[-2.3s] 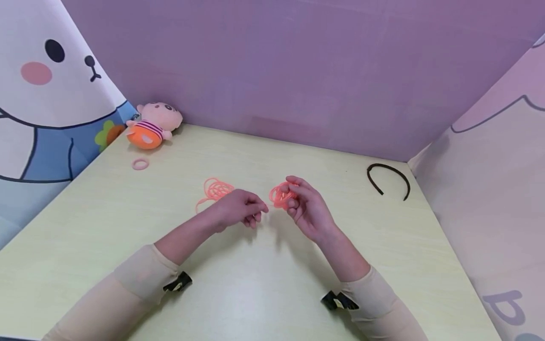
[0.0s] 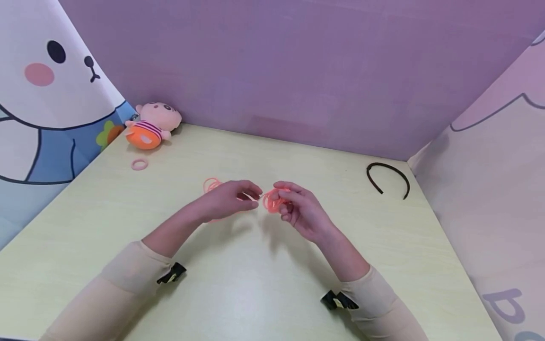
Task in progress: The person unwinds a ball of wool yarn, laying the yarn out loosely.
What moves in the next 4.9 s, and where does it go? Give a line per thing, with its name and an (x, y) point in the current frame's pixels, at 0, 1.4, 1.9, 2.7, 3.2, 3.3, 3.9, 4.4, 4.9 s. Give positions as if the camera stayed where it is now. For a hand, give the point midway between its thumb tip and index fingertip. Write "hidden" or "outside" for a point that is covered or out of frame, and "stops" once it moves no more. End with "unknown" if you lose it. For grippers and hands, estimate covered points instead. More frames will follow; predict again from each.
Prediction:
left hand: (257, 200) (252, 181) (237, 166) (193, 136) (179, 130) (179, 129) (243, 176) (260, 198) (258, 196)
right hand: (275, 190) (280, 187) (284, 185) (283, 189) (285, 185) (285, 185) (280, 185) (274, 188) (284, 184)

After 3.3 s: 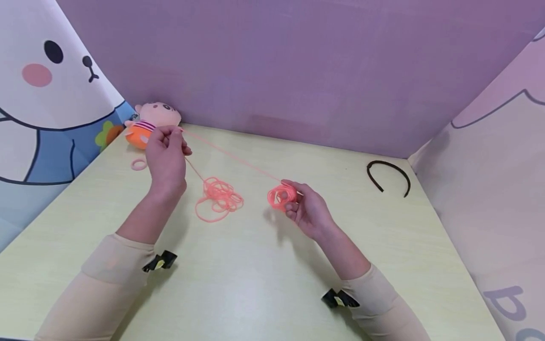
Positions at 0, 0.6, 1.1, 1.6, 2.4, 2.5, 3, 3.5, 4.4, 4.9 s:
coral pink wool yarn: (282, 197) (278, 197) (272, 202) (282, 196) (282, 196) (281, 198) (280, 199) (277, 200) (270, 206) (272, 202)
left hand: (178, 128) (242, 174) (260, 197) (258, 194) (226, 165) (221, 160) (201, 141) (216, 153) (264, 200) (262, 194)
right hand: (285, 183) (280, 184) (274, 187) (284, 183) (286, 184) (285, 186) (282, 186) (279, 189) (265, 196) (271, 192)

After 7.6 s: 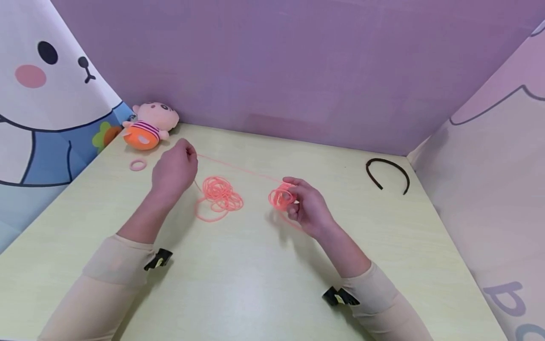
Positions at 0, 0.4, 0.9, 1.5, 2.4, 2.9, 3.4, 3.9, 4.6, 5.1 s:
left hand: (189, 155) (188, 158) (249, 186) (257, 187) (256, 185) (251, 180) (228, 171) (219, 162) (246, 189) (243, 179)
right hand: (283, 185) (287, 181) (277, 181) (275, 185) (279, 186) (281, 186) (293, 182) (283, 185) (272, 189) (283, 182)

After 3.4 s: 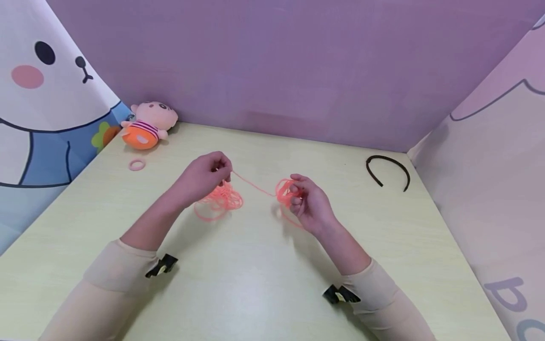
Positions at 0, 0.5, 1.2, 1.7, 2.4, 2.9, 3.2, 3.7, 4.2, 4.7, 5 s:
coral pink wool yarn: (286, 192) (277, 195) (272, 201) (284, 194) (282, 193) (275, 194) (273, 196) (272, 201) (286, 191) (283, 189) (279, 188)
left hand: (227, 169) (218, 160) (245, 187) (241, 178) (210, 170) (254, 205) (250, 208) (227, 175) (222, 167) (225, 178) (260, 202)
right hand: (292, 180) (282, 183) (271, 187) (282, 180) (284, 181) (278, 183) (275, 184) (271, 191) (288, 179) (288, 175) (287, 173)

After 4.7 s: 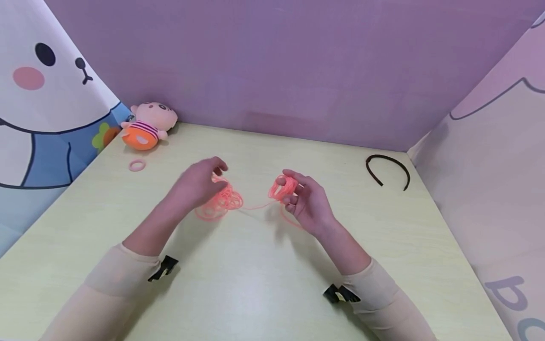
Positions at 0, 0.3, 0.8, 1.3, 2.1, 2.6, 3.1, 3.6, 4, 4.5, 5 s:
left hand: (225, 178) (259, 202) (236, 183) (223, 153) (209, 151) (262, 201) (239, 189) (220, 164) (213, 149) (202, 146) (252, 181)
right hand: (287, 175) (286, 173) (286, 176) (277, 179) (293, 168) (295, 163) (297, 164) (280, 176) (285, 175) (295, 172) (280, 174)

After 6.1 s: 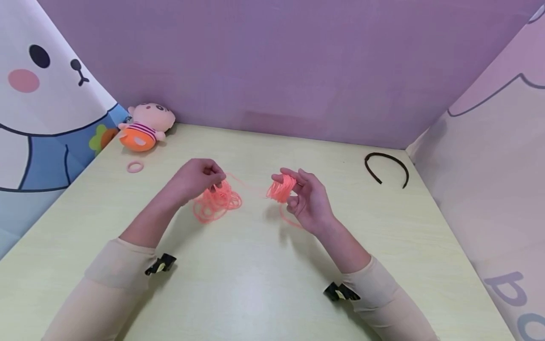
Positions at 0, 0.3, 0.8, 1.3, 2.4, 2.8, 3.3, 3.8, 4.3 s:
left hand: (221, 178) (205, 156) (176, 130) (224, 161) (249, 184) (225, 163) (199, 142) (186, 140) (258, 189)

